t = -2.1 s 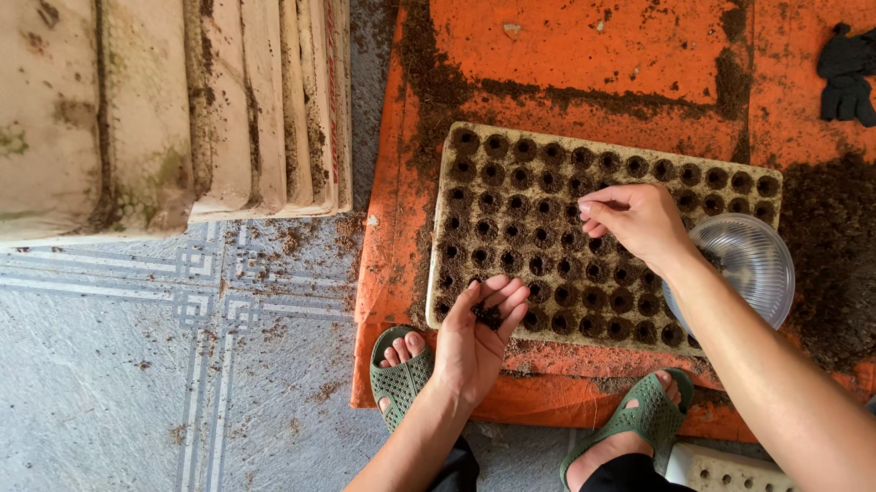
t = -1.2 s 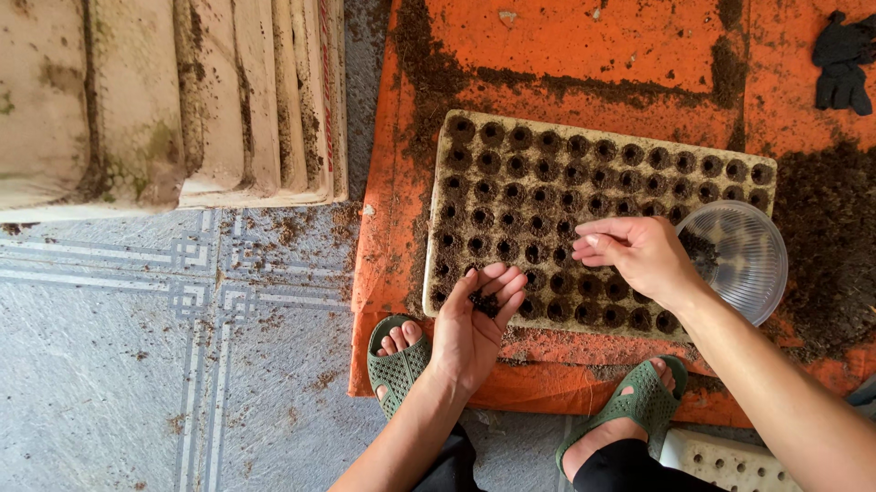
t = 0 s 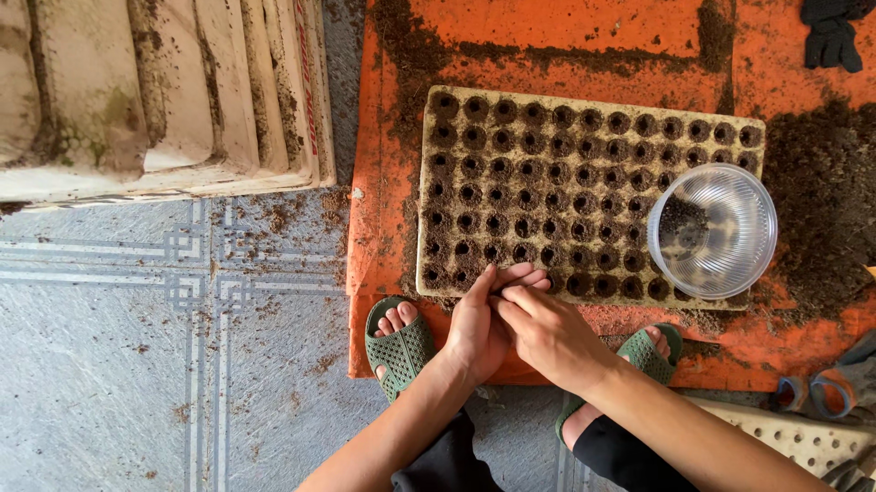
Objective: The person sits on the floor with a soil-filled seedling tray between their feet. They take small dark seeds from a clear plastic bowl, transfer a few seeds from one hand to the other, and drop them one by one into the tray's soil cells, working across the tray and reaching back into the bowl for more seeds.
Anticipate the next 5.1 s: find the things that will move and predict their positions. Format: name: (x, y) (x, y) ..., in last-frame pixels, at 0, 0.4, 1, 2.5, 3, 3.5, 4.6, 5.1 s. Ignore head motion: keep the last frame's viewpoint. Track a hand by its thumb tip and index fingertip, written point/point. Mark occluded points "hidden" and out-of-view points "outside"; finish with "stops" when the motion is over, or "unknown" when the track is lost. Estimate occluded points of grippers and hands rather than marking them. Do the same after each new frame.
handful of small dark seeds: (501, 298) (516, 310) (490, 292) (558, 277) (542, 299) (524, 288) (506, 278) (501, 274)
left hand: (490, 263)/(531, 264) (507, 274)/(540, 280) (478, 262)/(513, 263) (545, 246)/(587, 247) (534, 266)/(571, 271) (514, 257)/(550, 263) (496, 248)/(529, 253) (491, 244)/(524, 249)
right hand: (513, 323)/(495, 300) (535, 311)/(528, 301) (560, 257)/(550, 241) (568, 297)/(566, 266) (560, 308)/(554, 295) (595, 267)/(589, 258) (581, 200)/(575, 192) (584, 170)/(576, 155)

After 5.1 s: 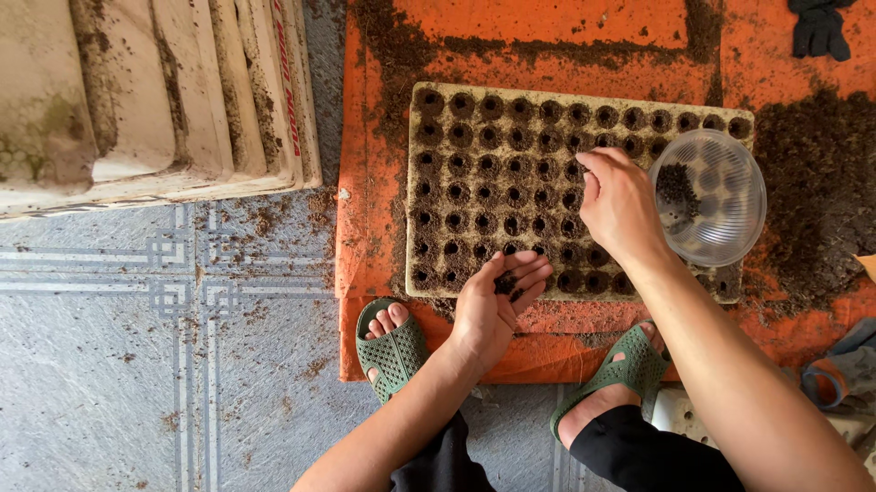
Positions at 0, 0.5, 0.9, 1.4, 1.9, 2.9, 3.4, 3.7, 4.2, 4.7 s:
handful of small dark seeds: (506, 286) (510, 294) (511, 288) (510, 276) (505, 263) (498, 258) (499, 255) (500, 254) (502, 267) (496, 266)
left hand: (495, 254)/(530, 259) (498, 262)/(543, 256) (503, 255)/(538, 256) (496, 242)/(534, 245) (491, 230)/(527, 234) (486, 225)/(520, 227) (486, 224)/(519, 228) (488, 224)/(521, 228) (492, 236)/(525, 242) (487, 234)/(520, 240)
right hand: (590, 173)/(581, 158) (541, 321)/(519, 282) (528, 297)/(523, 285) (604, 133)/(599, 131) (580, 112)/(577, 112) (584, 88)/(576, 85) (606, 93)/(605, 92) (600, 111)/(604, 112) (474, 182)/(474, 178) (488, 162)/(490, 168)

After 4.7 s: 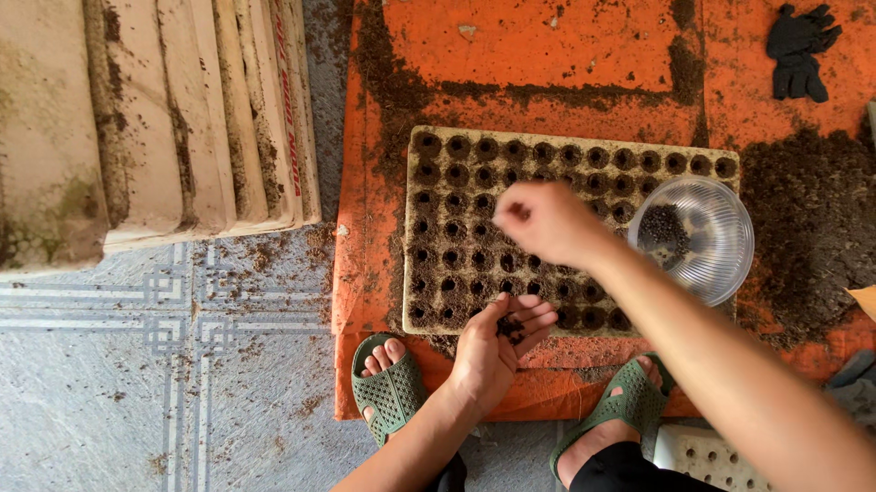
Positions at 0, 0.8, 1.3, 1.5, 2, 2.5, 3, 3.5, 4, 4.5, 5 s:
clear plastic seed bowl: (691, 242) (691, 242) (691, 242) (691, 242) (717, 231) (714, 225) (714, 225) (714, 225) (714, 225) (714, 225) (568, 247)
handful of small dark seeds: (509, 328) (518, 334) (524, 337) (526, 339) (522, 339) (521, 334) (518, 336) (517, 337) (517, 338) (508, 330) (636, 352)
left hand: (500, 295)/(533, 301) (493, 286)/(535, 284) (514, 307)/(552, 313) (511, 306)/(545, 314) (510, 303)/(546, 314) (509, 300)/(543, 309) (507, 302)/(540, 311) (505, 303)/(540, 311) (505, 305)/(539, 312) (490, 290)/(529, 299) (631, 277)/(715, 298)
right hand: (500, 223)/(502, 228) (518, 340)/(505, 302) (534, 353)/(526, 338) (543, 339)/(535, 327) (624, 269)/(620, 260) (609, 249)/(605, 240) (610, 274)/(605, 260) (614, 308)/(600, 288) (612, 321)/(602, 304) (688, 309)/(715, 255) (624, 354)/(619, 345)

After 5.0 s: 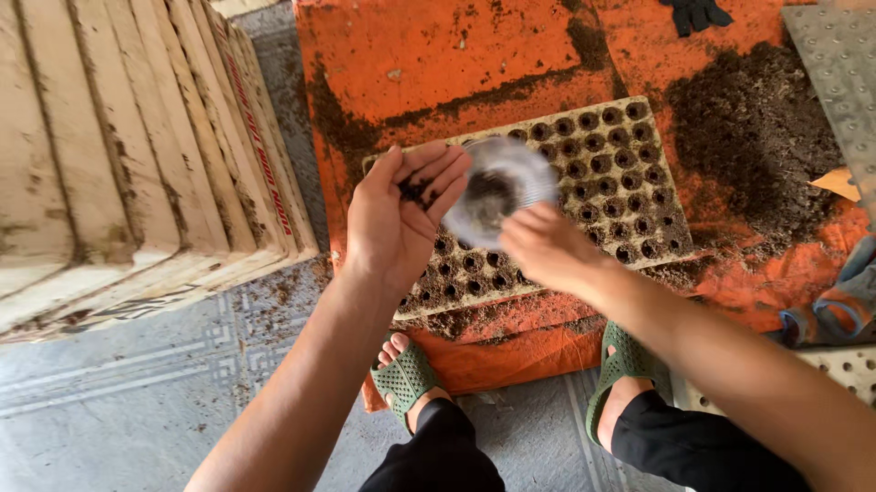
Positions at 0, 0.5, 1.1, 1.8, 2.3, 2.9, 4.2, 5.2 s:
clear plastic seed bowl: (497, 193) (446, 221) stops
handful of small dark seeds: (415, 191) (607, 6) (589, 216) (582, 289) (573, 289) (568, 296) hidden (541, 257)
left hand: (390, 147)/(440, 145) outside (591, 273)/(618, 247) (560, 270)/(589, 263) (555, 268)/(581, 265) (548, 273)/(577, 270) (532, 248)/(558, 235) (522, 235)/(549, 228)
right hand: (516, 243)/(511, 238) (690, 235)/(669, 177) (637, 305)/(605, 277) (593, 279)/(585, 274) (584, 286)/(576, 279) (578, 249)/(569, 241) (565, 272)/(548, 265) (548, 257)/(545, 244)

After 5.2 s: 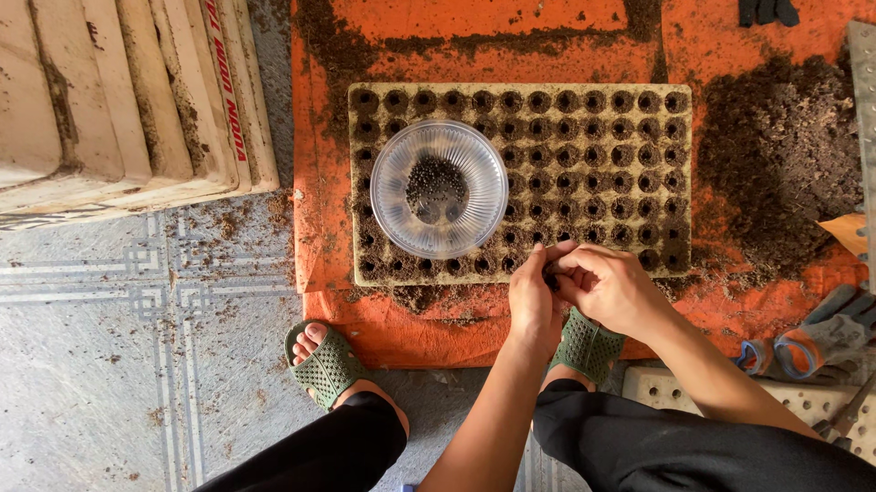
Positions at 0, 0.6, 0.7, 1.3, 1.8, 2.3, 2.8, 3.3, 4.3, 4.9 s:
handful of small dark seeds: (552, 279) (540, 267) (538, 265) (534, 254) (530, 236) (529, 232) (528, 228) (525, 212) (533, 210) (540, 193)
left hand: (535, 247)/(569, 246) (521, 240)/(555, 237) (518, 238)/(552, 235) (513, 228)/(547, 225) (507, 210)/(540, 200) (521, 221)/(559, 210) (506, 204)/(534, 199) (503, 187)/(537, 181) (511, 188)/(544, 183) (518, 169)/(551, 164)
right hand: (561, 282)/(561, 267) (579, 208)/(577, 199) (575, 207)/(572, 198) (575, 167)/(568, 162) (552, 187)/(548, 177) (555, 255)/(539, 243) (542, 205)/(536, 203) (566, 99)/(562, 94) (580, 150)/(583, 144) (594, 66)/(592, 64)

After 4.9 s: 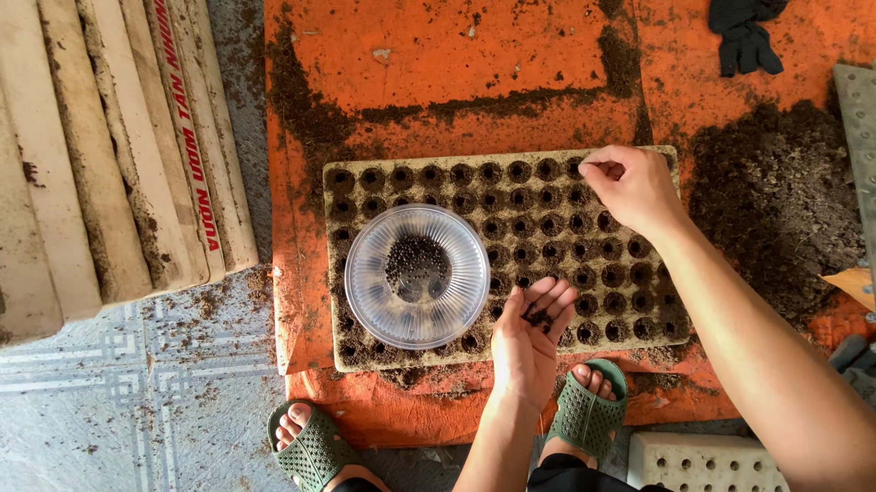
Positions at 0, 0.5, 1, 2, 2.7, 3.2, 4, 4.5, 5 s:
handful of small dark seeds: (538, 318) hidden hidden (552, 298) (551, 302) (548, 314) (540, 328) (538, 339) (541, 356)
left hand: (511, 290)/(548, 284) (516, 288)/(554, 265) (540, 294)/(580, 289) (528, 269)/(563, 267) (526, 274)/(562, 272) (525, 286)/(560, 284) (517, 300)/(552, 299) (514, 311)/(549, 310) (519, 326)/(552, 320)
right hand: (590, 170)/(588, 165) (567, 330)/(542, 301) (569, 328)/(560, 318) (592, 183)/(590, 173) (597, 215)/(591, 207) (600, 242)/(593, 234) (596, 264)/(586, 253) (602, 295)/(587, 280) (604, 334)/(595, 319)

